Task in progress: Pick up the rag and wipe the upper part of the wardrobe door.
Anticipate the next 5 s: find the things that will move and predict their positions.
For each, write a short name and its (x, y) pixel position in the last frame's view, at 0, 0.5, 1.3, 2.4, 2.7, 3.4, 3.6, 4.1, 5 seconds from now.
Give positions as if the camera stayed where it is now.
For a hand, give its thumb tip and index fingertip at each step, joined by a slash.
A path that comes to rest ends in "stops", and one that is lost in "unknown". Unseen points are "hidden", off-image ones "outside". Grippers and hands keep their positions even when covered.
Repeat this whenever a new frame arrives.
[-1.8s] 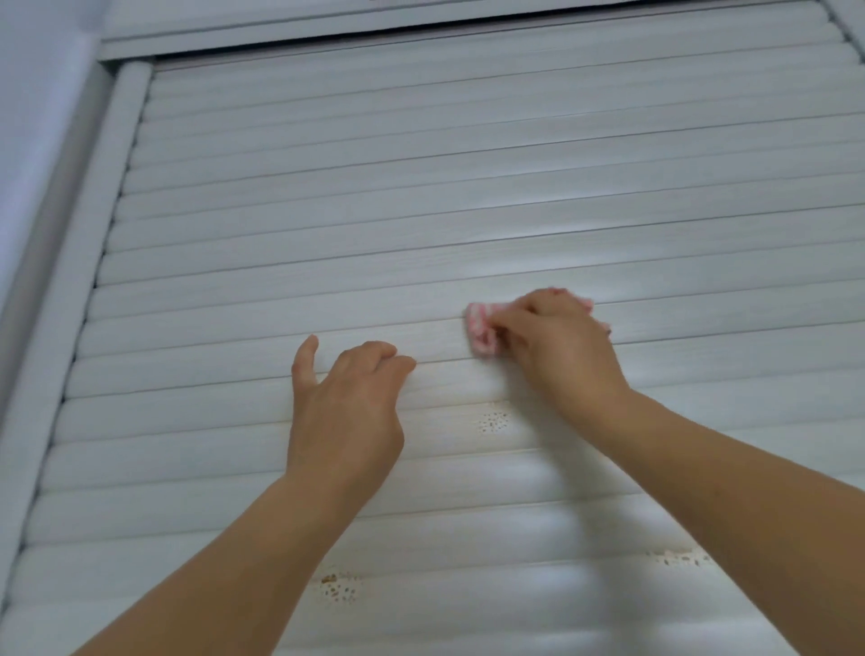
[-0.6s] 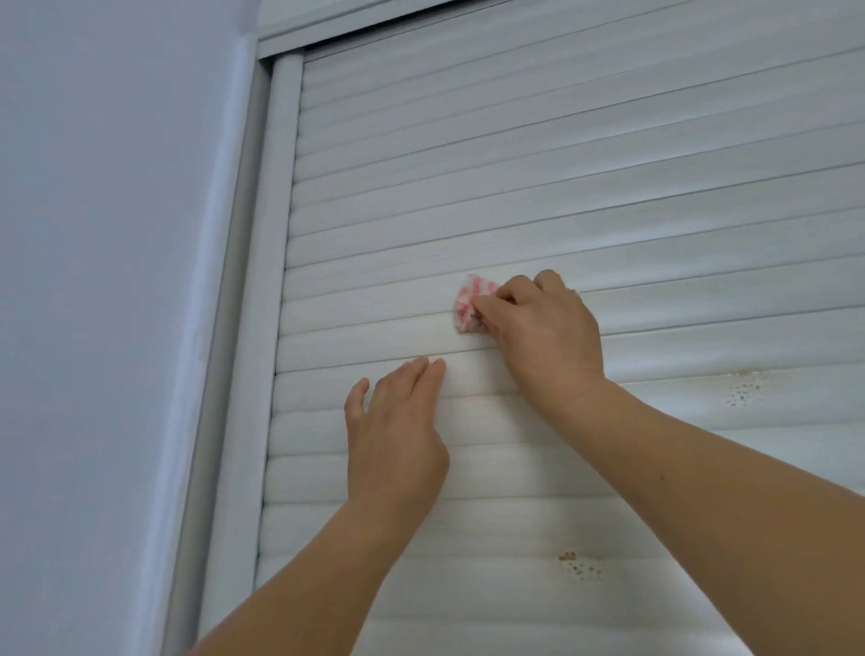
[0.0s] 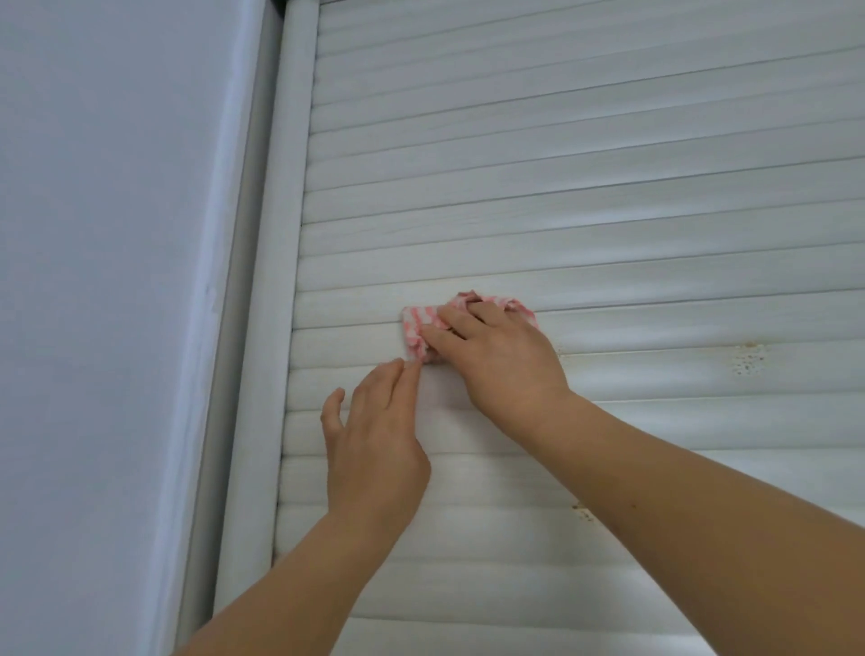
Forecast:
pink and white patterned rag: (439, 322) (611, 305) (604, 345) (449, 363) (472, 361) (335, 359) (307, 352) (334, 427) (685, 415)
left hand: (380, 441)/(410, 369) (404, 434)/(437, 340) (389, 435)/(418, 330) (385, 458)/(416, 366) (354, 480)/(374, 391) (317, 517)/(372, 430) (316, 503)/(364, 410) (299, 548)/(350, 480) (476, 470)/(527, 392)
right hand: (461, 349)/(440, 344) (641, 336)/(623, 310) (642, 363)/(626, 360) (464, 334)/(455, 327) (489, 359)/(484, 355) (340, 330)/(334, 327) (312, 330)/(305, 328) (351, 425)/(342, 424) (726, 426)/(693, 395)

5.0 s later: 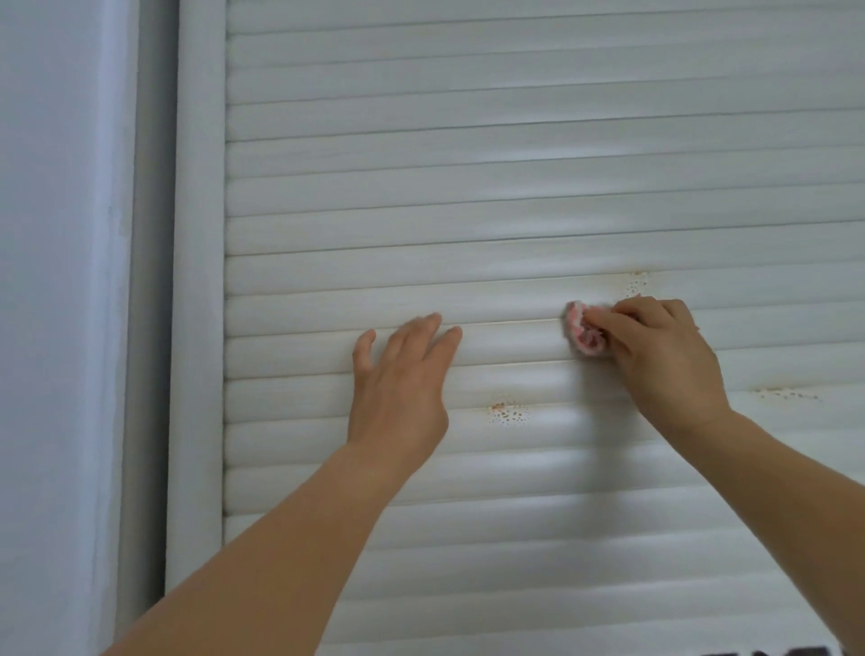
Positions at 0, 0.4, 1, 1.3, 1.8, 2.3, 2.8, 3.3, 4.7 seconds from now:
pink and white patterned rag: (585, 330) (531, 327) (702, 310) (571, 319) (678, 295) (582, 279) (631, 269) (702, 262) (820, 333)
left hand: (413, 379)/(458, 312) (478, 363)/(520, 287) (493, 360)/(521, 346) (502, 356)/(518, 347) (513, 345)/(525, 338) (498, 344)/(516, 334) (511, 335)/(522, 329) (503, 333)/(520, 325) (662, 389)/(676, 349)
right hand: (614, 338)/(592, 314) (547, 329)/(531, 317) (734, 313)/(708, 314) (588, 321)/(570, 313) (696, 287)/(689, 275) (603, 286)/(592, 282) (657, 268)/(640, 263) (730, 266)/(713, 254) (842, 366)/(804, 319)

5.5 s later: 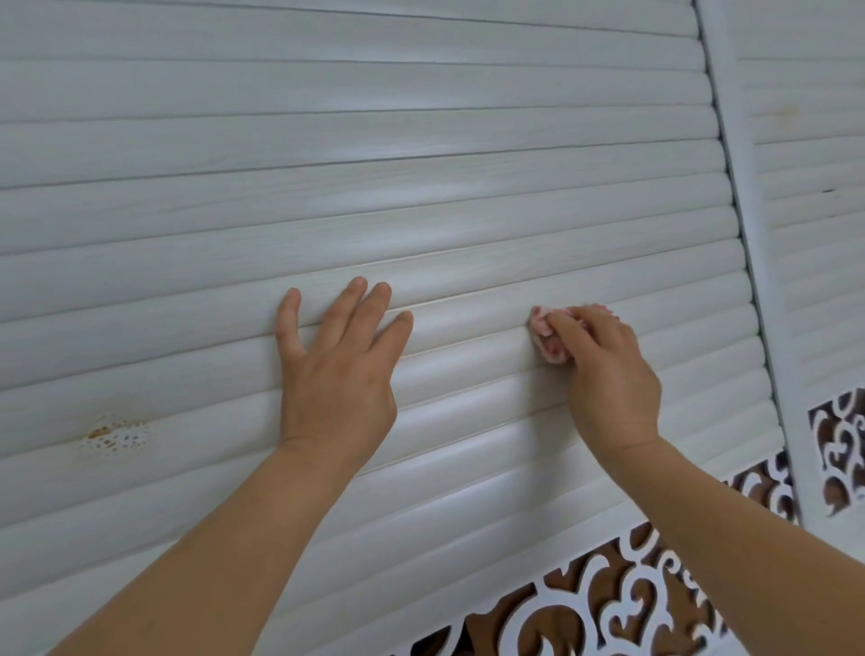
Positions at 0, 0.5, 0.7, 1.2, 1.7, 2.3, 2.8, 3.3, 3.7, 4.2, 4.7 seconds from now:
pink and white patterned rag: (551, 334) (469, 352) (572, 327) (514, 385) (650, 346) (594, 399) (688, 373) (670, 381) (655, 377) (649, 377) (693, 335)
left hand: (356, 360)/(387, 321) (354, 363)/(383, 320) (351, 368)/(382, 319) (467, 381)/(470, 347) (495, 387)/(508, 362) (523, 383)/(531, 344) (563, 393)/(562, 368) (564, 394)/(561, 367) (563, 395)/(561, 364) (554, 390)/(560, 365) (547, 399)/(563, 366)
right hand: (574, 354)/(547, 318) (492, 366)/(464, 345) (591, 336)/(569, 308) (519, 416)/(481, 388) (692, 387)/(661, 329) (619, 426)/(585, 394) (698, 373)/(680, 359) (685, 394)/(670, 363) (679, 368)/(665, 349) (667, 365)/(658, 356) (715, 332)/(692, 324)

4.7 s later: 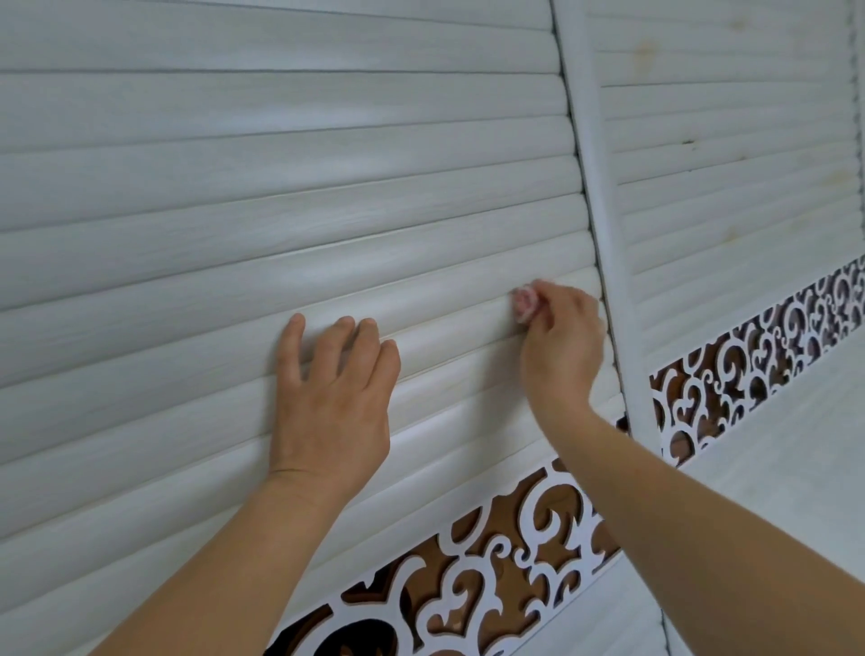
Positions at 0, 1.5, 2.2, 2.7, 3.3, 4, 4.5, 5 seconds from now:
pink and white patterned rag: (527, 303) (353, 308) (210, 350) (203, 324) outside outside outside outside
left hand: (348, 391)/(370, 350) (44, 576)/(113, 481) (31, 571)/(116, 473) outside outside outside outside outside
right hand: (547, 300)/(527, 290) (333, 326)/(329, 284) (203, 395)/(171, 351) (213, 335)/(193, 300) outside outside outside outside

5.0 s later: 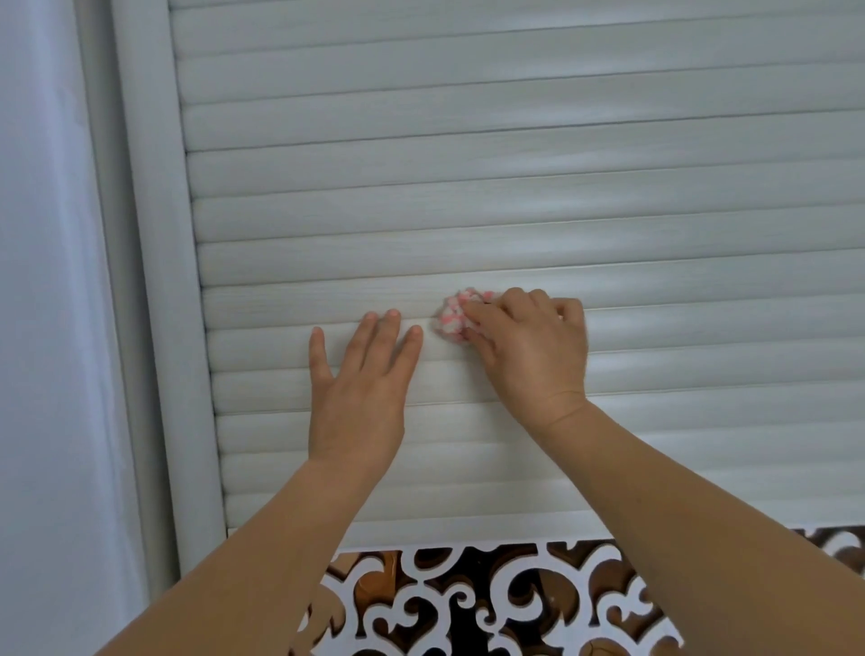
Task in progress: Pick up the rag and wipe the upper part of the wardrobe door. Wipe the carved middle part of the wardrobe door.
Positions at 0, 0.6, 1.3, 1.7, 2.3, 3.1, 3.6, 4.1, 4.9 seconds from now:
pink and white patterned rag: (462, 312) (439, 307) (402, 310) (311, 347) (458, 374) (417, 448) outside outside outside
left hand: (358, 407)/(399, 339) (345, 414)/(382, 349) (312, 461)/(337, 394) (293, 485)/(318, 430) (312, 510)/(332, 460) (283, 574)/(303, 521) outside/(392, 640) outside outside
right hand: (475, 317)/(473, 314) (449, 312)/(450, 307) (412, 313)/(408, 302) (324, 365)/(305, 350) (472, 388)/(459, 365) (450, 463)/(429, 444) outside outside outside

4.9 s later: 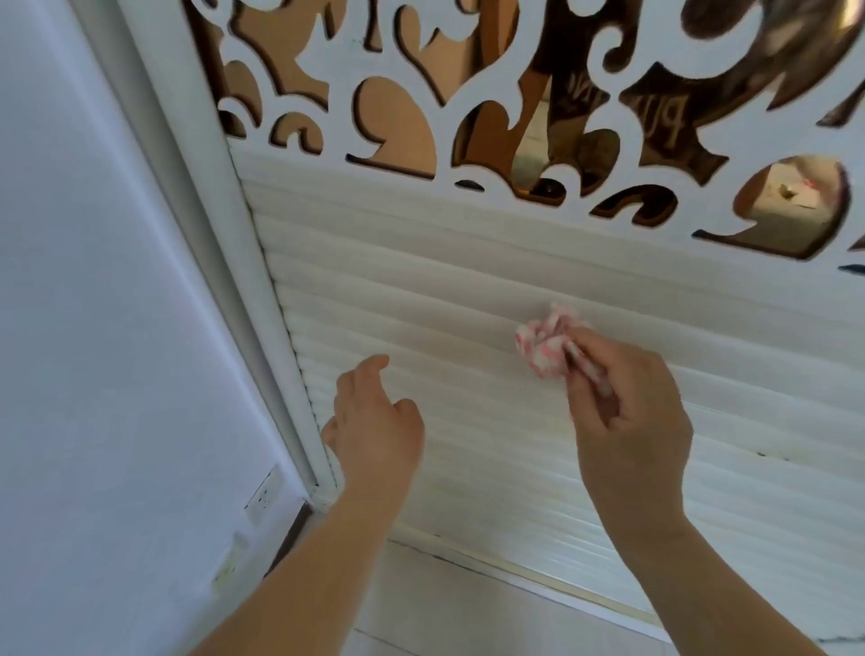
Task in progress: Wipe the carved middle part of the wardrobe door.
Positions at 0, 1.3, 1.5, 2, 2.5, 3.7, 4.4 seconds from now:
pink and white patterned rag: (556, 346) (469, 344) (528, 366) (441, 363) (390, 348) (560, 302) (610, 341)
left hand: (389, 402)/(381, 351) (342, 370)/(360, 321) (344, 361)/(361, 318) (322, 376)/(317, 319) (313, 371)/(318, 317) (451, 378)/(492, 319) (448, 364)/(488, 313)
right hand: (572, 358)/(564, 329) (461, 367)/(455, 337) (503, 384)/(516, 356) (448, 392)/(420, 362) (397, 377)/(375, 348) (547, 343)/(536, 283) (569, 356)/(600, 318)

